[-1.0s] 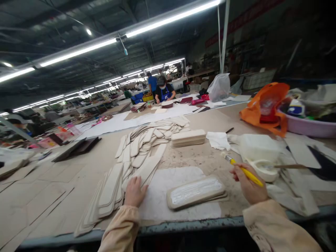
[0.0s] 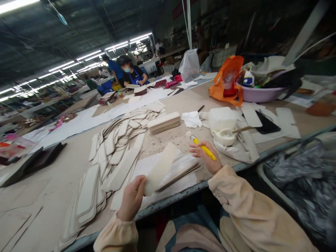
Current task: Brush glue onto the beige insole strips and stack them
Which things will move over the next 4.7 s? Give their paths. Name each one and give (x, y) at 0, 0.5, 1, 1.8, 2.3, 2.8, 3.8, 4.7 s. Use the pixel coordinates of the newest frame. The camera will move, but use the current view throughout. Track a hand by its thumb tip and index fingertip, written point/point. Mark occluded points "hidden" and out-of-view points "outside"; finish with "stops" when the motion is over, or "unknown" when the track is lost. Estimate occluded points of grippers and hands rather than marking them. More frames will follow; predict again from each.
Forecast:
yellow-handled glue brush: (203, 147) (202, 149) (198, 150) (197, 152) (180, 170) (192, 162) (200, 144) (208, 143)
cream insole strip: (161, 169) (172, 164) (172, 167) (173, 169) (171, 171) (171, 171) (174, 165) (200, 174)
left hand: (144, 181)/(146, 183) (157, 168)/(158, 171) (156, 175)/(154, 171) (157, 176)/(154, 175) (157, 175)/(155, 174) (157, 175)/(156, 173) (168, 166)/(168, 164) (194, 183)/(198, 180)
right hand: (197, 149)/(197, 147) (191, 150)/(198, 148) (189, 155)/(194, 150) (192, 158)/(192, 153) (176, 175)/(177, 173) (186, 166)/(188, 164) (189, 148)/(197, 144) (198, 145)/(205, 144)

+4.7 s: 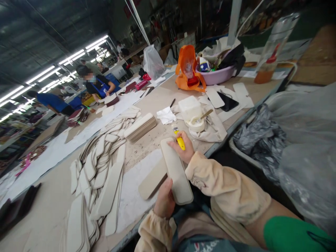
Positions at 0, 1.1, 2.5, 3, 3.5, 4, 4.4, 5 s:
yellow-handled glue brush: (178, 138) (178, 139) hidden (173, 150) (171, 152) (168, 161) (152, 181) (161, 164)
cream insole strip: (176, 171) (175, 174) (170, 186) (83, 231) (70, 230) (65, 234) stops
left hand: (173, 181)/(179, 175) (180, 195)/(183, 185) (168, 184)/(174, 179) (79, 223)/(88, 214) (61, 215)/(58, 222) (152, 201)/(138, 185) (151, 198)/(135, 183) (149, 197)/(131, 183)

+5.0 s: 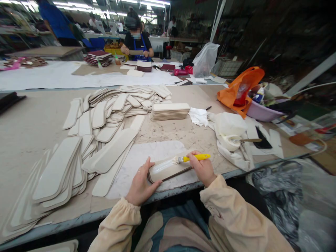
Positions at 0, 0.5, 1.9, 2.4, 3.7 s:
yellow-handled glue brush: (192, 158) (209, 157) (192, 172) (192, 172) (203, 165)
right hand: (190, 154)/(189, 159) (205, 153)/(203, 158) (188, 173)/(188, 174) (189, 170)/(187, 170) (199, 160)/(198, 166)

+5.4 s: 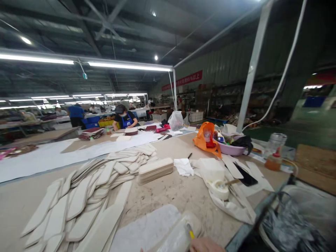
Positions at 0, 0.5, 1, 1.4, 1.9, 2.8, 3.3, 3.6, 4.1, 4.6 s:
yellow-handled glue brush: hidden (203, 222) (200, 219) (204, 220) (207, 224) (208, 227) (213, 226) (205, 218) (198, 216) (195, 221)
cream insole strip: (100, 231) (100, 231) (100, 231) (100, 231) (100, 231) outside outside outside (175, 251) (176, 249)

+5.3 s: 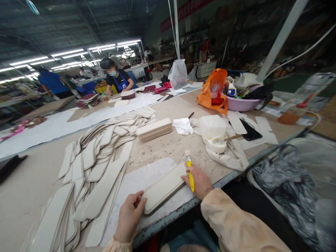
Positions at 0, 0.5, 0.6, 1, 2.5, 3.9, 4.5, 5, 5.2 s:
yellow-handled glue brush: (190, 173) (194, 168) (193, 168) (193, 169) (185, 144) (176, 113) (174, 114) (196, 144) (200, 163)
cream insole strip: (165, 187) (166, 186) (166, 186) (167, 186) (149, 167) (155, 124) stops
left hand: (145, 197)/(143, 193) (143, 200)/(142, 195) (142, 200)/(142, 196) (148, 205)/(142, 196) (127, 178)/(127, 176) (138, 127)/(137, 127) (138, 128)/(136, 129) (150, 201)/(142, 178) (155, 214)/(145, 187)
right hand: (185, 176)/(185, 173) (187, 173)/(190, 169) (186, 173)/(190, 169) (185, 174)/(190, 169) (176, 151)/(182, 146) (169, 115)/(174, 113) (168, 116)/(172, 114) (191, 143)/(192, 143) (195, 162)/(194, 162)

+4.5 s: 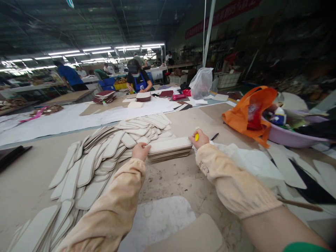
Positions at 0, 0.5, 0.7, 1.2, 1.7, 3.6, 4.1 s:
yellow-handled glue brush: (197, 136) (246, 214) outside outside outside outside outside
left hand: (149, 145)/(146, 145) outside/(145, 238) outside outside outside outside outside
right hand: (189, 137)/(194, 135) (235, 208)/(233, 205) (242, 251)/(234, 242) outside (201, 247)/outside outside outside

